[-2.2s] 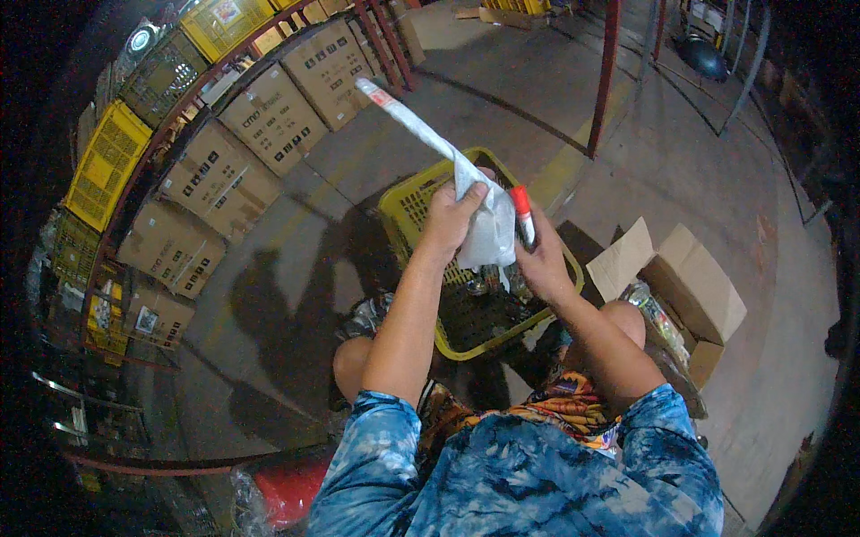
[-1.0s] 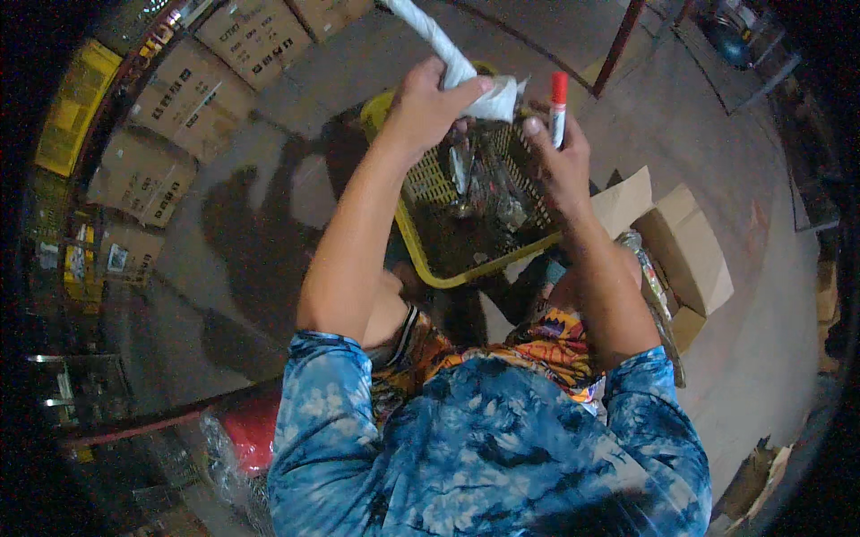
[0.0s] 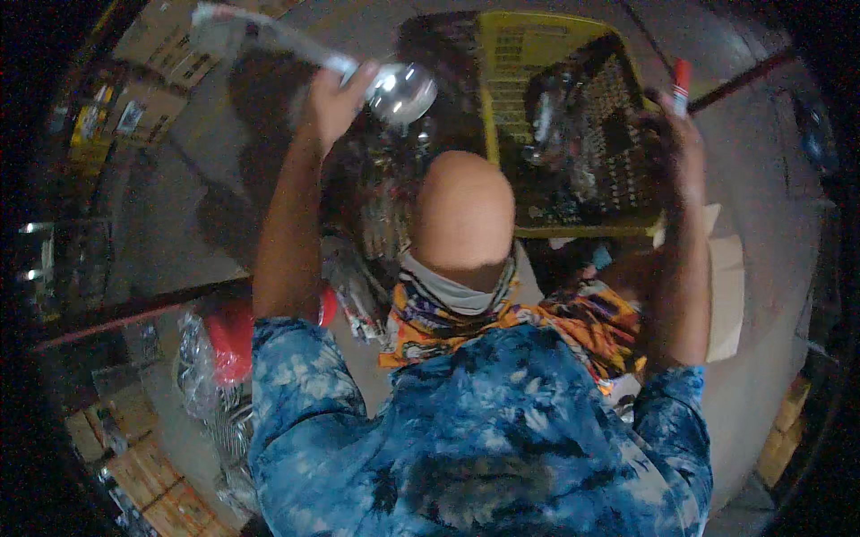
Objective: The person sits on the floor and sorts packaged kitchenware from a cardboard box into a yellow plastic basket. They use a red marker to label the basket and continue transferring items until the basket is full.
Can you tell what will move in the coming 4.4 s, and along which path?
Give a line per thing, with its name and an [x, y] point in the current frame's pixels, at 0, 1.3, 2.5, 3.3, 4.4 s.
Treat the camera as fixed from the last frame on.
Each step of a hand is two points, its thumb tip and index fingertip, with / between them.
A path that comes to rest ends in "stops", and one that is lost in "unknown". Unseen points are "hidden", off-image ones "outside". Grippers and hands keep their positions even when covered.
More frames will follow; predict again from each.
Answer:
red and white marker: [680, 94] [689, 125] [770, 228] [763, 229] [758, 219]
red marker cap: [681, 72] [689, 108] [782, 217] [776, 218] [769, 208]
steel ladle in white wrapper: [336, 67] [350, 277] hidden hidden hidden
bundle of white-wrapped ladles: hidden hidden hidden [521, 152] [522, 177]
left hand: [370, 71]/[363, 83] [359, 293]/[356, 289] [541, 128]/[547, 118] [529, 129]/[526, 122] [540, 163]/[534, 164]
right hand: [658, 99]/[645, 100] [672, 133]/[667, 129] [771, 236]/[756, 216] [766, 236]/[752, 219] [757, 225]/[741, 210]

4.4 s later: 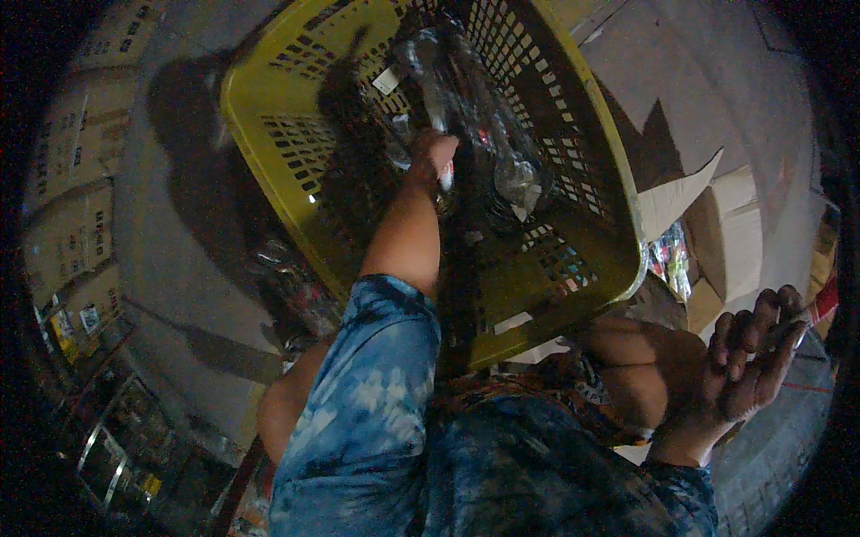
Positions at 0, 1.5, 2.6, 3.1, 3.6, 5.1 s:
red and white marker: [804, 320] [759, 186] [780, 231] [828, 303] [703, 188] [812, 344]
red marker cap: [824, 303] [800, 153] [815, 212] hidden [731, 137] hidden
bundle of white-wrapped ladles: [442, 168] [692, 179] [705, 205] [772, 452] [283, 401] hidden
left hand: [456, 140]/[449, 141] [620, 256]/[597, 203] [667, 246]/[620, 199] [642, 478]/[592, 373] [311, 409]/[309, 399] [352, 115]/[342, 86]
right hand: [799, 325]/[783, 287] [715, 193]/[678, 152] [730, 218]/[710, 205] [799, 317]/[698, 254] [618, 218]/[567, 144] [821, 328]/[801, 279]

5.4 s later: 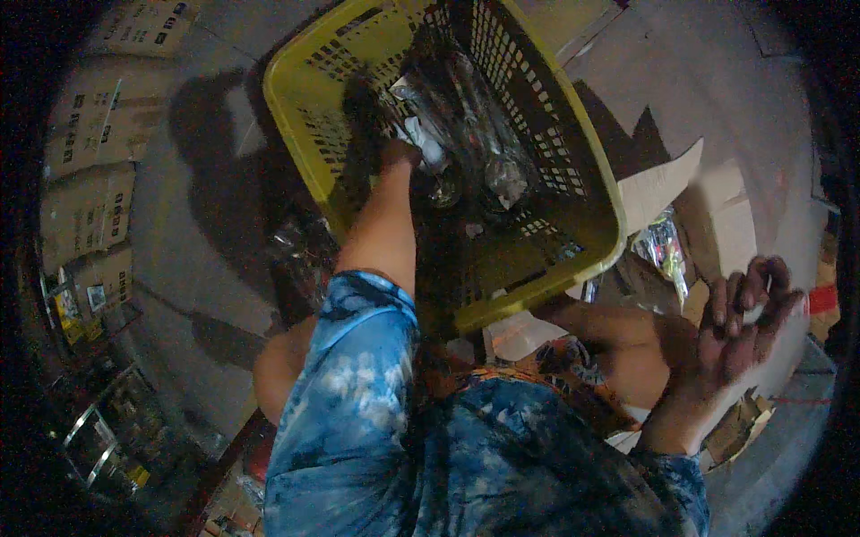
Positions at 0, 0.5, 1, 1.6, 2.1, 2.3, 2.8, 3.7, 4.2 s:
red and white marker: [795, 306] [787, 296] [789, 289] [682, 181] [683, 187] [681, 183] [753, 196] [729, 173] [622, 223]
red marker cap: [821, 301] [812, 283] [822, 280] [708, 141] [712, 147] [709, 144] [790, 171] [748, 143] [611, 195]
yellow plastic basket: [446, 154] [446, 154] [446, 154] [446, 154] [446, 154] [446, 154] [446, 154] [446, 154] [444, 181]
pair of partly wrapped steel ladles: [426, 145] [416, 150] [392, 77] [423, 71] [546, 110] [545, 113] [211, 180] [331, 357] hidden
left hand: [415, 149]/[405, 141] [437, 179]/[425, 178] [420, 113]/[410, 108] [438, 217]/[442, 195] [510, 235]/[500, 216] [524, 239]/[522, 199] [282, 314]/[264, 277] [343, 360]/[339, 357] [339, 362]/[336, 360]
right hand: [798, 300]/[772, 254] [786, 289]/[757, 255] [778, 256]/[739, 222] [638, 193]/[602, 167] [612, 199]/[593, 178] [613, 190]/[596, 176] [729, 174]/[676, 144] [698, 158]/[660, 140] [593, 260]/[591, 224]

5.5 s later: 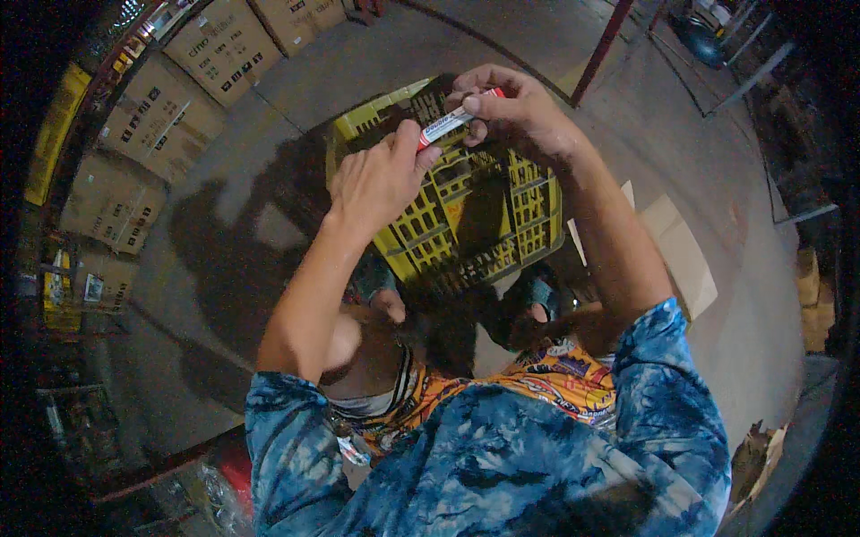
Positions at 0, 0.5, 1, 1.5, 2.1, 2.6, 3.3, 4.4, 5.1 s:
red and white marker: [454, 119] [448, 88] [529, 72] [504, 191] [475, 186] [459, 210] [449, 188] [448, 190] [473, 179]
red marker cap: [421, 141] [409, 129] [408, 135] [401, 53] [360, 44] [334, 57] [317, 68] [313, 70] [319, 65]
yellow plastic basket: [450, 195] [450, 195] [450, 195] [451, 162] [439, 147] [425, 165] [418, 164] stops
left hand: [429, 151]/[405, 141] [412, 141]/[390, 131] [417, 139]/[393, 138] [410, 61]/[384, 64] [371, 42]/[350, 48] [344, 57]/[325, 66] [325, 65]/[309, 78] [327, 62]/[307, 73] [336, 58]/[316, 70]
right hand: [453, 108]/[448, 103] [420, 94]/[418, 109] [514, 66]/[499, 69] [486, 177]/[491, 161] [454, 176]/[461, 163] [443, 201]/[445, 184] [430, 179]/[436, 167] [432, 177]/[435, 165] [460, 172]/[462, 154]

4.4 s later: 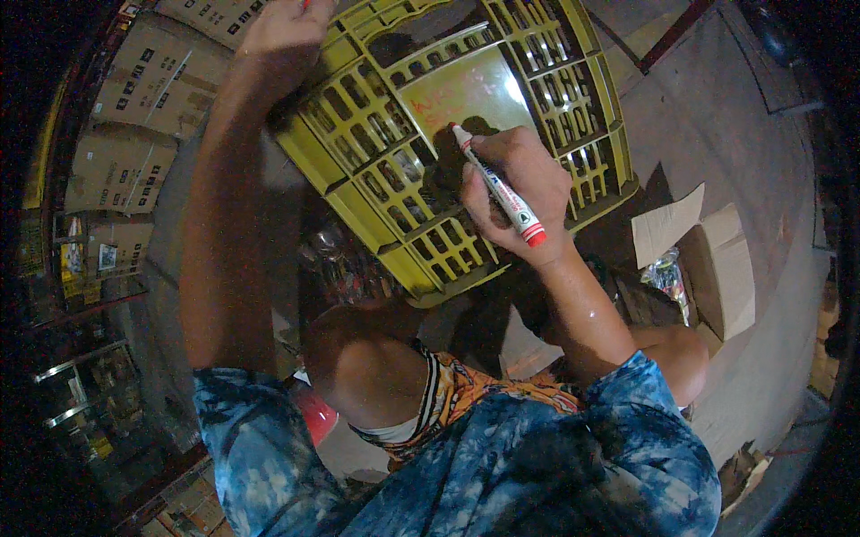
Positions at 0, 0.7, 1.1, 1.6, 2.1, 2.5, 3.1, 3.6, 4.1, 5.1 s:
red and white marker: [500, 187] [539, 177] [550, 170] [534, 166] [538, 164] [544, 159] [654, 130] [682, 204] [656, 217] [642, 376]
red marker cap: [305, 5] outside [333, 6] [311, 5] [309, 3] [311, 3] [319, 7] [545, 294] [520, 295] [575, 363]
yellow plastic basket: [457, 137] [458, 135] [461, 127] [456, 124] [457, 124] [457, 125] [453, 129] [505, 197] [494, 178] [507, 181]
left hand: outside/[300, 10] outside/[313, 6] [342, 3]/[326, 28] outside/[308, 21] [327, 1]/[310, 15] outside/[309, 20] [344, 7]/[321, 25] [543, 310]/[517, 298] [523, 301]/[506, 285] [556, 356]/[546, 344]
right hand: [478, 164]/[484, 149] [521, 164]/[527, 137] [531, 163]/[537, 136] [512, 154]/[513, 131] [511, 151]/[516, 128] [520, 145]/[524, 124] [640, 114]/[633, 93] [668, 189]/[673, 174] [651, 192]/[644, 186] [619, 392]/[619, 359]

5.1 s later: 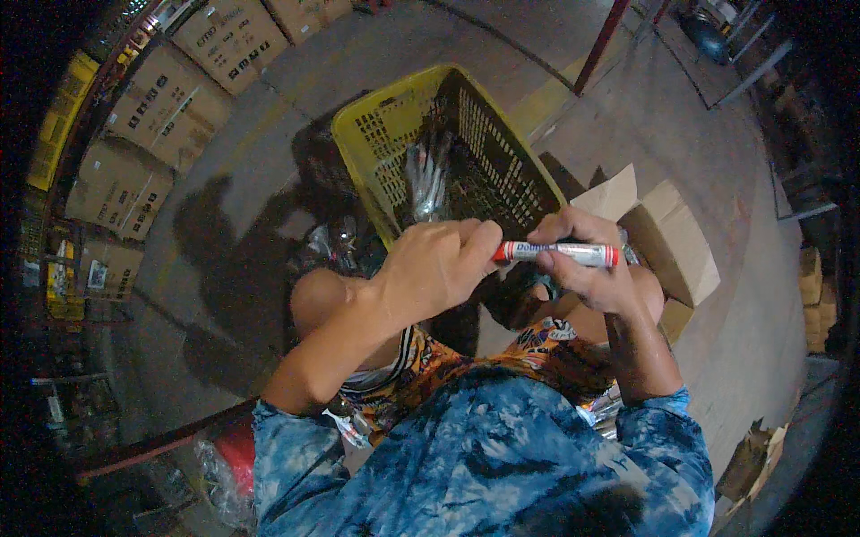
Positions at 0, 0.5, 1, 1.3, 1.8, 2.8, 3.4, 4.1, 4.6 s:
red and white marker: [562, 254] [666, 163] [685, 173] [693, 183] [679, 178] [691, 191] [657, 183] [661, 223] [640, 263]
red marker cap: [503, 251] [646, 120] [673, 151] [683, 167] [671, 166] [682, 177] [634, 154] hidden hidden
bundle of utensils in clear plastic: [429, 177] [429, 177] [429, 177] [437, 182] [441, 167] [480, 182] [495, 168] [501, 154] [501, 154]
left hand: [491, 258]/[478, 242] [438, 115]/[420, 93] [425, 201]/[416, 203] [435, 204]/[417, 206] [451, 212]/[416, 202] [502, 197]/[480, 197] [516, 145]/[507, 148] [568, 238]/[563, 186] [479, 274]/[472, 258]
right hand: [539, 256]/[537, 243] [670, 172]/[660, 148] [708, 198]/[685, 166] [717, 201]/[692, 179] [707, 194]/[681, 169] [710, 198]/[691, 188] [673, 188]/[663, 180] [676, 202]/[662, 217] [654, 263]/[637, 235]

